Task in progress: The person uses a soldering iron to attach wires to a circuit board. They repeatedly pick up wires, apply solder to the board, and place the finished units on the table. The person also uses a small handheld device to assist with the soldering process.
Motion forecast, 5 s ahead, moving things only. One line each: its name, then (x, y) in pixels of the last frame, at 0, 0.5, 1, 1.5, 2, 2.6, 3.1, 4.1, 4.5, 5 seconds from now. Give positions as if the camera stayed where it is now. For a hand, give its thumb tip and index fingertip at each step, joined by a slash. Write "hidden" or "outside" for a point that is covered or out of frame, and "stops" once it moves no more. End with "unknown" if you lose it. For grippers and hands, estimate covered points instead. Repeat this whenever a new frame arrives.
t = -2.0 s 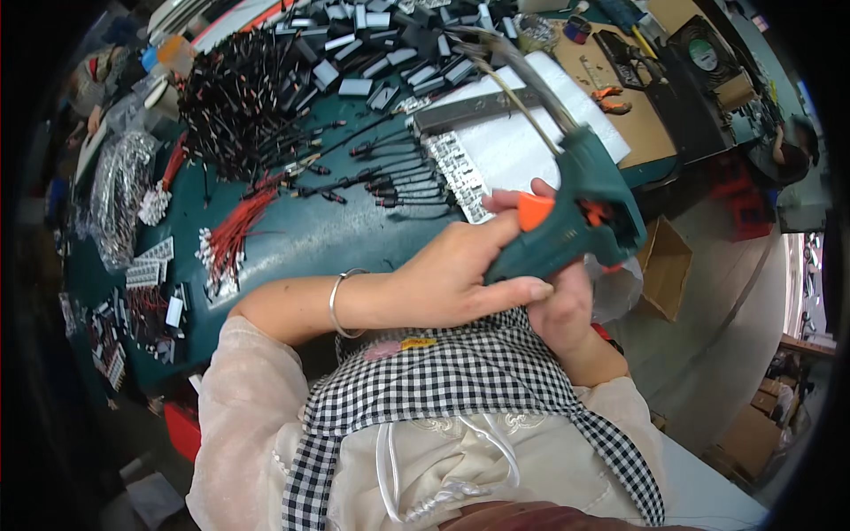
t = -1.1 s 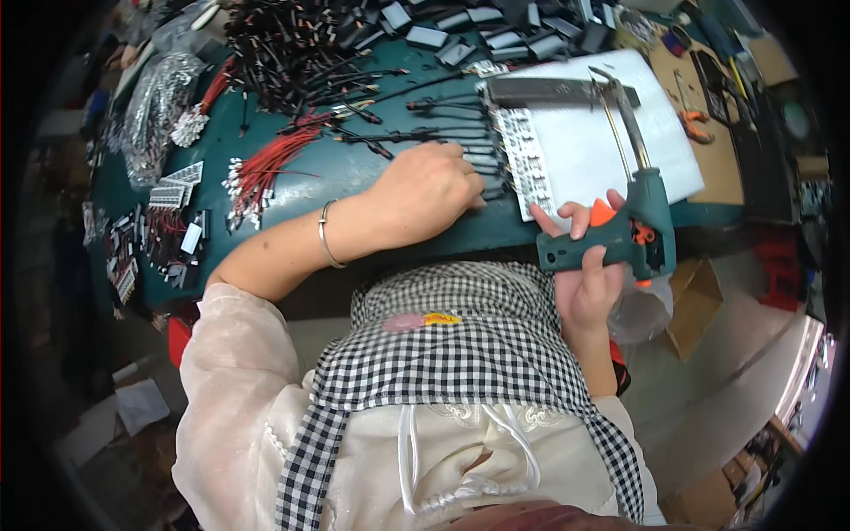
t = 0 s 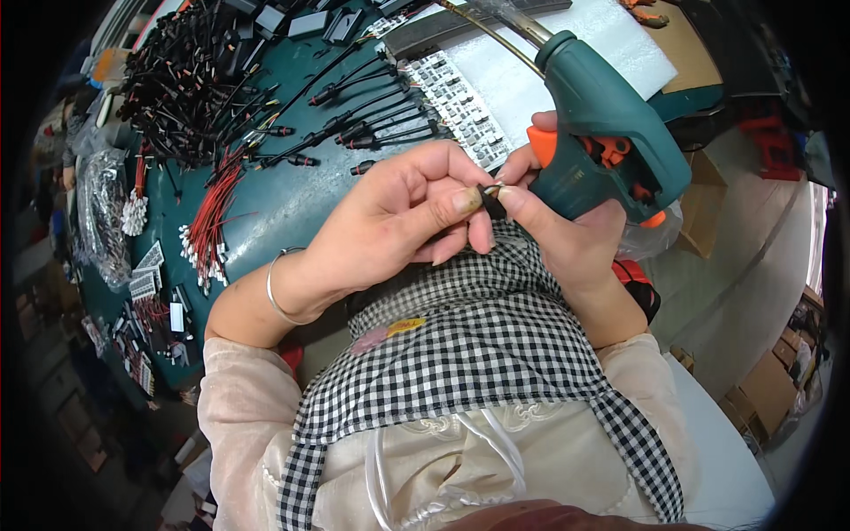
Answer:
green soldering gun with orange trigger: (598, 113) (599, 122) (596, 122) (601, 127) (591, 125) (580, 125) (676, 226) (637, 211) (679, 200) (670, 211)
short black connector cable: (489, 196) (484, 198) (487, 201) (481, 197) (492, 192) (470, 202) (458, 158) stops
left hand: (475, 188)/(488, 192) (479, 207)/(477, 189) (474, 211)/(475, 191) (474, 204)/(465, 183) (480, 196)/(484, 192) (460, 206)/(459, 185) (449, 166)/(443, 156) (449, 174)/(440, 163) (448, 174)/(440, 163) (454, 169)/(447, 156)
right hand: (505, 188)/(528, 121) (500, 195)/(534, 119) (503, 194)/(534, 119) (501, 202)/(532, 129) (513, 181)/(524, 144) (519, 189)/(538, 134) (640, 294)/(653, 221) (600, 284)/(627, 218) (635, 286)/(655, 209) (633, 287)/(647, 221)

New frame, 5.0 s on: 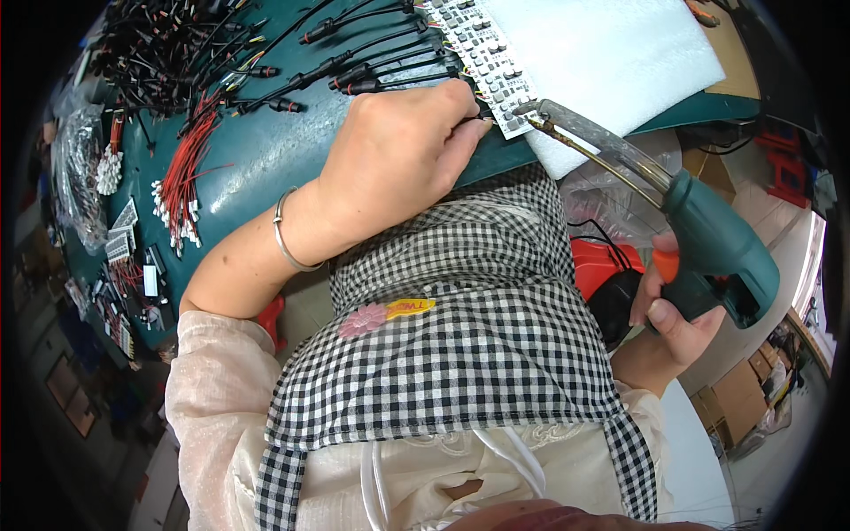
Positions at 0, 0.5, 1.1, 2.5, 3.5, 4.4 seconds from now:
green soldering gun with orange trigger: (708, 226) (716, 231) (717, 235) (674, 226) (704, 239) (707, 239)
short black connector cable: (475, 118) (468, 112) (486, 124) hidden hidden (503, 118)
left hand: (472, 127)/(466, 112) (478, 118)/(485, 99) (478, 133)/(493, 115) (470, 126)/(498, 113) (478, 132)/(510, 116) (486, 128)/(511, 108)
right hand: (659, 300)/(677, 226) (665, 304)/(681, 227) (663, 304)/(683, 232) (620, 297)/(655, 249) (640, 309)/(686, 239) (648, 307)/(692, 240)

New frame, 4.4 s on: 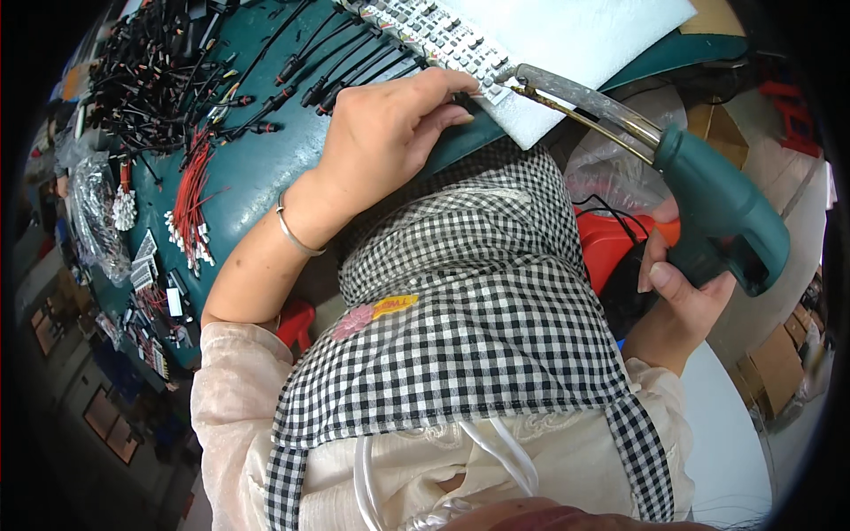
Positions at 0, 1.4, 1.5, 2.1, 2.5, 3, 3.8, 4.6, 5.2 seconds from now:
green soldering gun with orange trigger: (707, 190) (662, 198) (661, 198) (676, 195) (708, 193) (674, 188) (705, 139) (604, 81) (738, 175)
right hand: (651, 275)/(691, 193) (617, 268)/(637, 232) (617, 268)/(636, 233) (626, 270)/(657, 214) (650, 269)/(682, 195) (627, 267)/(655, 208) (644, 217)/(644, 127) (533, 175)/(538, 96) (671, 246)/(677, 158)

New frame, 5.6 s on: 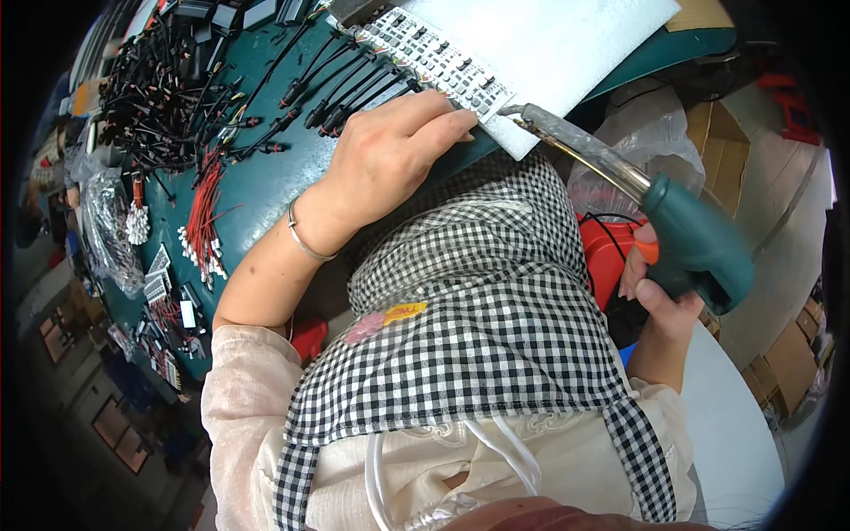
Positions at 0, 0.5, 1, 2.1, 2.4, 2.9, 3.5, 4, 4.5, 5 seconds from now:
green soldering gun with orange trigger: (688, 228) (656, 217) (668, 211) (622, 51) (623, 60) (669, 52) (639, 48) (655, 53) (658, 65) (658, 63)
small black rectangular plastic housing: hidden hidden hidden hidden hidden (290, 3) (541, 149) (534, 148) (553, 145) (552, 143)
red and black wire with white plug: hidden hidden hidden hidden hidden hidden hidden (382, 183) (469, 157) (467, 154)
left hand: (448, 134)/(469, 117) (447, 130)/(473, 115) (440, 134)/(473, 117) (469, 148)/(479, 119) (446, 143)/(459, 108) (267, 46)/(283, 23) (233, 201)/(225, 193) (349, 199)/(342, 203) (436, 166)/(427, 170) (437, 165)/(426, 169)
right hand: (634, 290)/(641, 226) (608, 274)/(622, 234) (619, 264)/(634, 209) (576, 140)/(568, 54) (571, 151)/(562, 63) (605, 134)/(604, 45) (542, 182)/(590, 61) (551, 180)/(591, 56) (576, 168)/(602, 62) (571, 166)/(601, 61)

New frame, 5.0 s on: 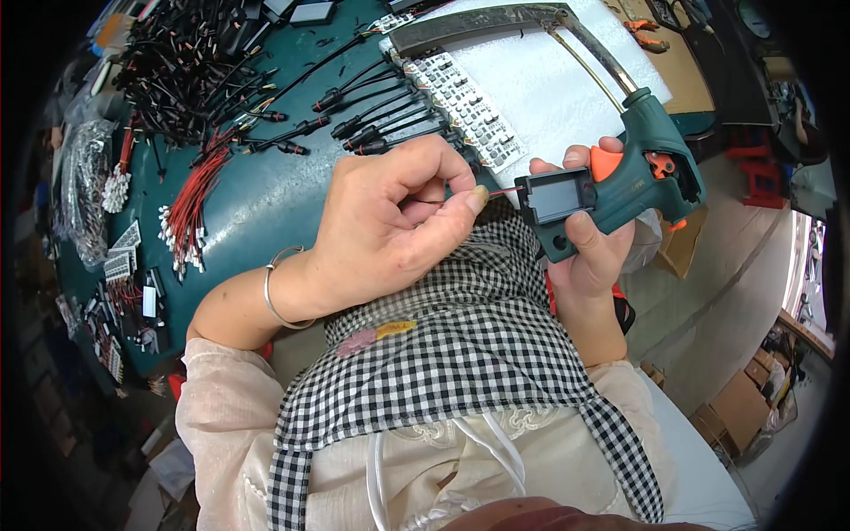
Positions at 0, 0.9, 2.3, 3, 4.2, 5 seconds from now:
green soldering gun with orange trigger: (648, 146) (665, 152) (618, 159) (562, 196) (643, 233) (686, 219)
small black rectangular plastic housing: (555, 196) (556, 199) (512, 216) (448, 244) hidden hidden
red and black wire with white plug: (491, 194) (494, 198) (532, 216) (492, 190) (452, 158) (454, 157)
left hand: (464, 198)/(455, 200) (467, 203)/(457, 207) (496, 230)/(504, 210) (484, 186)/(472, 185) (467, 153)/(455, 154) (469, 151)/(458, 153)
right hand: (571, 216)/(602, 137) (562, 226)/(615, 140) (504, 248)/(562, 155) (463, 271)/(490, 203) (618, 306)/(618, 247) (665, 292)/(648, 230)

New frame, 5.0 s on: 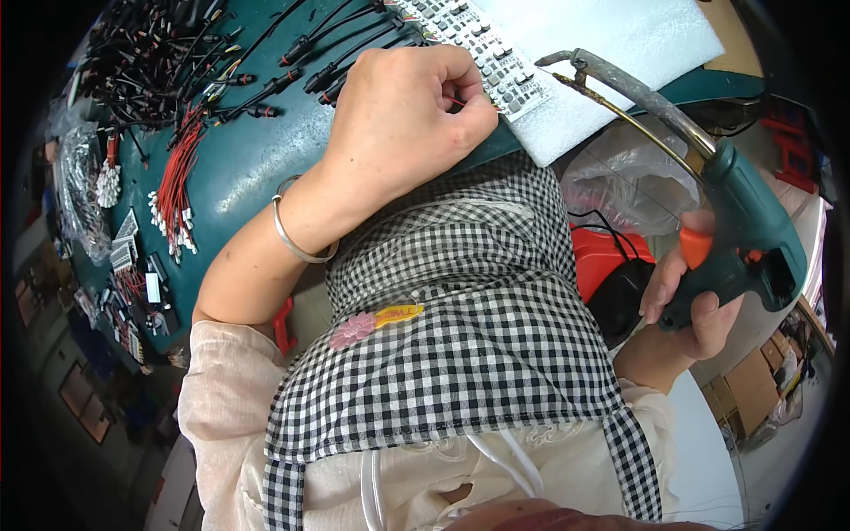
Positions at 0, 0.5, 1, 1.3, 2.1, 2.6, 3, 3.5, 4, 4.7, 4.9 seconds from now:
green soldering gun with orange trigger: (744, 206) (726, 205) (695, 200) (693, 200) (686, 192) (737, 195) (738, 200) (758, 164) (723, 99) (729, 95) (723, 83)
red and black wire with white plug: (458, 102) (492, 110) (445, 99) (450, 99) (451, 101) (451, 99) (437, 116) (419, 140) stops
small black rectangular plastic housing: hidden hidden hidden hidden hidden hidden hidden hidden (500, 42) (607, 171) (596, 180)
left hand: (475, 95)/(462, 98) (478, 98)/(473, 93) (466, 90)/(457, 92) (468, 92)/(459, 94) (463, 91)/(460, 96) (466, 92)/(457, 96) (474, 97)/(462, 93) outside (484, 85)/(489, 0) (185, 250)/(176, 254) (189, 263)/(185, 267)
right hand: (711, 297)/(695, 206) (698, 296)/(682, 204) (667, 296)/(665, 212) (663, 294)/(661, 219) (655, 288)/(661, 215) (707, 294)/(689, 199) (706, 291)/(689, 187) (723, 250)/(702, 142) (606, 193)/(656, 77) (625, 193)/(666, 81) (612, 206)/(655, 78)

